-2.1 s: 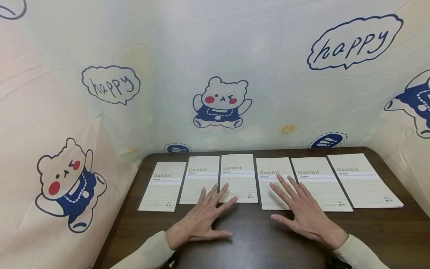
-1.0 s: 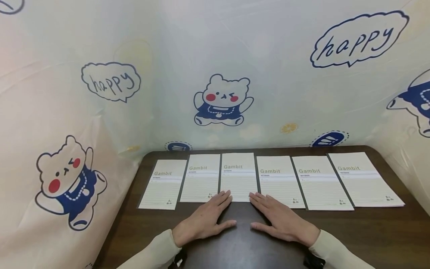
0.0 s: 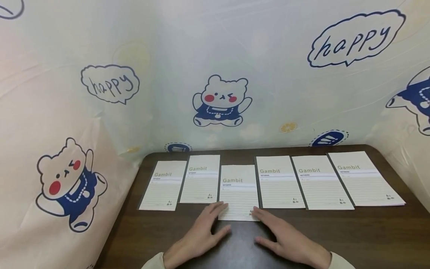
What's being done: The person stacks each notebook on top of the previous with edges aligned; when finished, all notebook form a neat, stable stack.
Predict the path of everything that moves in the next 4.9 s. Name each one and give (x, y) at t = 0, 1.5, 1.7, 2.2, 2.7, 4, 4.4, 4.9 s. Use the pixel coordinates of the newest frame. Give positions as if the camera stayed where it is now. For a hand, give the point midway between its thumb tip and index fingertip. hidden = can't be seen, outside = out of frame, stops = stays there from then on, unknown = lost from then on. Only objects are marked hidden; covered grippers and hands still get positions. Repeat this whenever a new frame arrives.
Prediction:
cream Gambit notebook: (239, 192) (238, 193) (237, 193) (244, 188) (266, 186) (278, 181) stops
left hand: (223, 216) (210, 208) (209, 207) (216, 204) (237, 201) (254, 195) (253, 193) (241, 198)
right hand: (248, 224) (253, 212) (252, 212) (260, 208) (282, 204) (292, 201) (291, 201) (276, 195)

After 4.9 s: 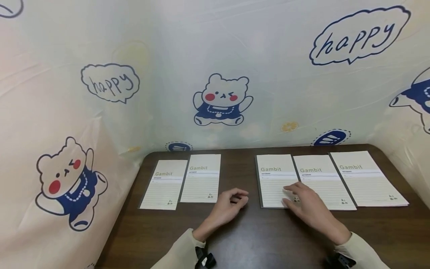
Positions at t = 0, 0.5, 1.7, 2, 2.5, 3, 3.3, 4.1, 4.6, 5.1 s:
cream Gambit notebook: (201, 178) (201, 178) (203, 177) (206, 178) (218, 185) (221, 188) (221, 189) (222, 189) (221, 195) (220, 197)
left hand: (242, 198) (209, 203) (192, 202) (196, 205) (209, 215) (213, 218) (207, 205) (197, 196) (193, 203) (192, 205)
right hand: (277, 195) (245, 201) (209, 210) (214, 212) (228, 220) (232, 224) (234, 214) (242, 203) (240, 204) (237, 209)

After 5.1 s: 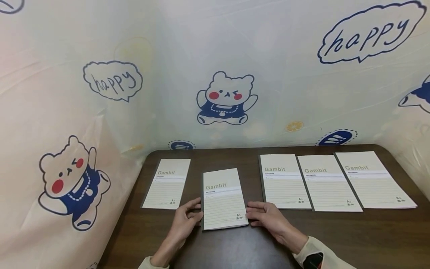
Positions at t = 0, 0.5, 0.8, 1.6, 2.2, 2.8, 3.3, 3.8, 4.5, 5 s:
cream Gambit notebook: (224, 198) (227, 199) (232, 196) (268, 183) (283, 179) stops
left hand: (195, 206) (198, 206) (204, 203) (238, 190) (255, 186) (257, 187) (258, 188) (258, 188) (248, 189) (224, 197)
right hand: (240, 210) (241, 212) (247, 208) (282, 195) (298, 189) (299, 192) (300, 193) (300, 194) (287, 185) (250, 193)

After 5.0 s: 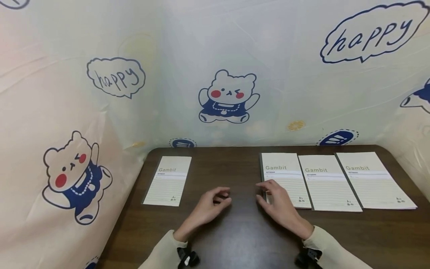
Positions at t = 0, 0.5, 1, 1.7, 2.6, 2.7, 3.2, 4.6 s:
cream Gambit notebook: (168, 181) (168, 181) (170, 180) (180, 181) (204, 182) (207, 183) (209, 183) (216, 188)
left hand: (224, 195) (189, 199) (162, 198) (172, 204) (192, 212) (195, 212) (187, 200) (190, 201)
right hand: (251, 192) (214, 208) (188, 218) (182, 219) (215, 217) (219, 218) (222, 204) (230, 200)

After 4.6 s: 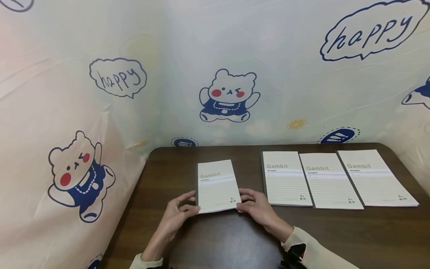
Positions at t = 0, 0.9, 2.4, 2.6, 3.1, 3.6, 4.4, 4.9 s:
cream Gambit notebook: (218, 186) (269, 174) (287, 178) stops
left hand: (192, 200) (242, 193) (261, 195) stops
right hand: (231, 198) (285, 191) (301, 201) stops

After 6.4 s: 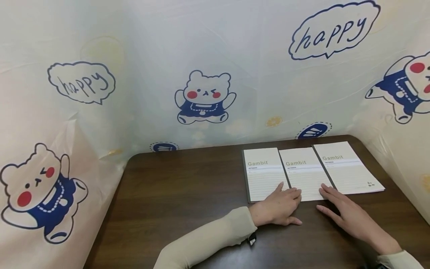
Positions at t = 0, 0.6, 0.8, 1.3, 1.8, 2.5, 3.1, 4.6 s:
cream Gambit notebook: (306, 173) (312, 189) (316, 197) (319, 199) (318, 199) (323, 204) (326, 204) (269, 173)
left hand: (296, 211) (302, 236) (306, 245) (314, 238) (305, 221) (297, 215) (301, 219) (244, 186)
right hand: (312, 199) (321, 219) (325, 227) (333, 221) (346, 213) (348, 219) (347, 220) (285, 187)

